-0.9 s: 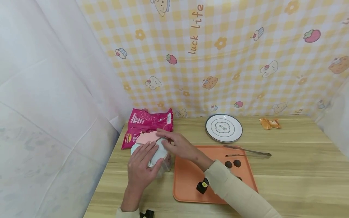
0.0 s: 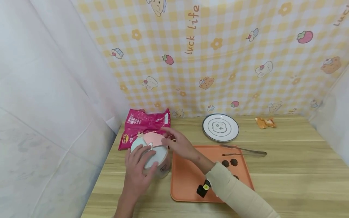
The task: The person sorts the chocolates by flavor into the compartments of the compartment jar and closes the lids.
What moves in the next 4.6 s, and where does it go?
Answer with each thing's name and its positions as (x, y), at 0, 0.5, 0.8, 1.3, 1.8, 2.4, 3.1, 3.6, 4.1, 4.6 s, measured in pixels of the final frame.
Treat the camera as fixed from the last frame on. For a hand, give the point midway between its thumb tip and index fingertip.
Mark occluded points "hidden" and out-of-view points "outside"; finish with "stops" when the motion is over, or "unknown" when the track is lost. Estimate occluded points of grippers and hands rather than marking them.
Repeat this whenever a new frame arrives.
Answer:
left hand: (153, 158) (154, 157) (148, 157) (155, 158) (157, 154) (155, 151) (152, 149) (149, 148) stops
right hand: (158, 135) (159, 139) (162, 143) (165, 148) (163, 146) (163, 145) (180, 142) (228, 141) (244, 149) (245, 153)

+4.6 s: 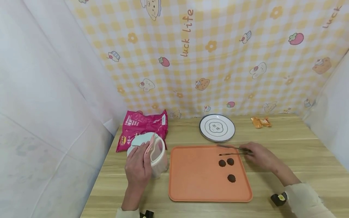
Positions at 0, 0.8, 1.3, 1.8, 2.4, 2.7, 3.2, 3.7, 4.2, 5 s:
metal tongs: (241, 151) (243, 152) (249, 155) (250, 158) (249, 159) (249, 159) (248, 157) (234, 146) (202, 140) (176, 145)
round dark chocolate: (230, 162) (230, 162) (230, 162) (230, 162) (230, 161) (230, 161) (230, 159) (215, 144) (183, 140) (157, 146)
right hand: (241, 153) (247, 155) (251, 158) (253, 162) (254, 163) (254, 163) (254, 161) (239, 150) (206, 145) (180, 149)

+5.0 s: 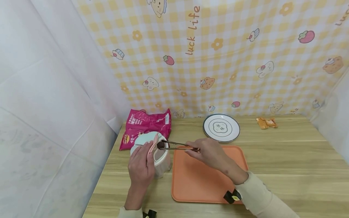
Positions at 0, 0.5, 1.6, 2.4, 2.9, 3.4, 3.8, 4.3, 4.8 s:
metal tongs: (181, 147) (181, 146) (207, 151) (241, 160) (245, 161) (245, 162) (246, 161) (243, 158) (221, 146)
round dark chocolate: (226, 164) (226, 164) (226, 164) (226, 164) (226, 164) (226, 164) (226, 164) (223, 159) (199, 146)
right hand: (184, 149) (183, 149) (208, 154) (244, 163) (249, 165) (249, 165) (250, 165) (248, 161) (225, 151)

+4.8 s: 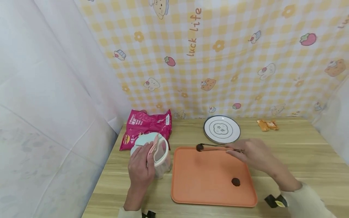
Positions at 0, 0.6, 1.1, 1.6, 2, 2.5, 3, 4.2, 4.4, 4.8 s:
metal tongs: (221, 148) (187, 146) (182, 148) (181, 148) (181, 148) (195, 152) (223, 166) (251, 175) stops
round dark chocolate: (200, 147) (167, 143) (162, 147) (162, 154) hidden hidden hidden hidden hidden hidden
right hand: (225, 153) (192, 150) (185, 153) (185, 153) (184, 152) (198, 156) (226, 169) (256, 177) (256, 177) (258, 179)

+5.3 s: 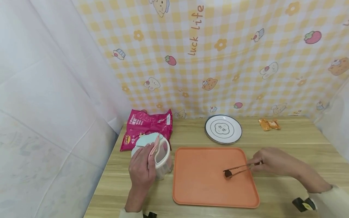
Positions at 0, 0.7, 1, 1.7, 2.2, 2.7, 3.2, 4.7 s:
metal tongs: (244, 168) (216, 151) (198, 146) (183, 149) (184, 148) (200, 152) (227, 157) (256, 160)
round dark chocolate: (228, 174) (198, 155) (179, 147) (164, 150) hidden hidden hidden hidden
right hand: (251, 172) (219, 153) (203, 148) (184, 152) (186, 151) (201, 154) (228, 160) (258, 164)

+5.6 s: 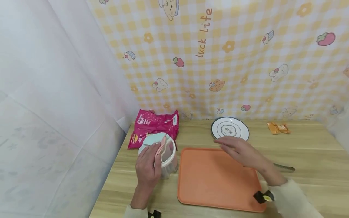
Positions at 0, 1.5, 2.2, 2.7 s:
left hand: (157, 150) (162, 153) (164, 154) (165, 157)
right hand: (215, 145) (166, 139) (167, 143) (168, 144)

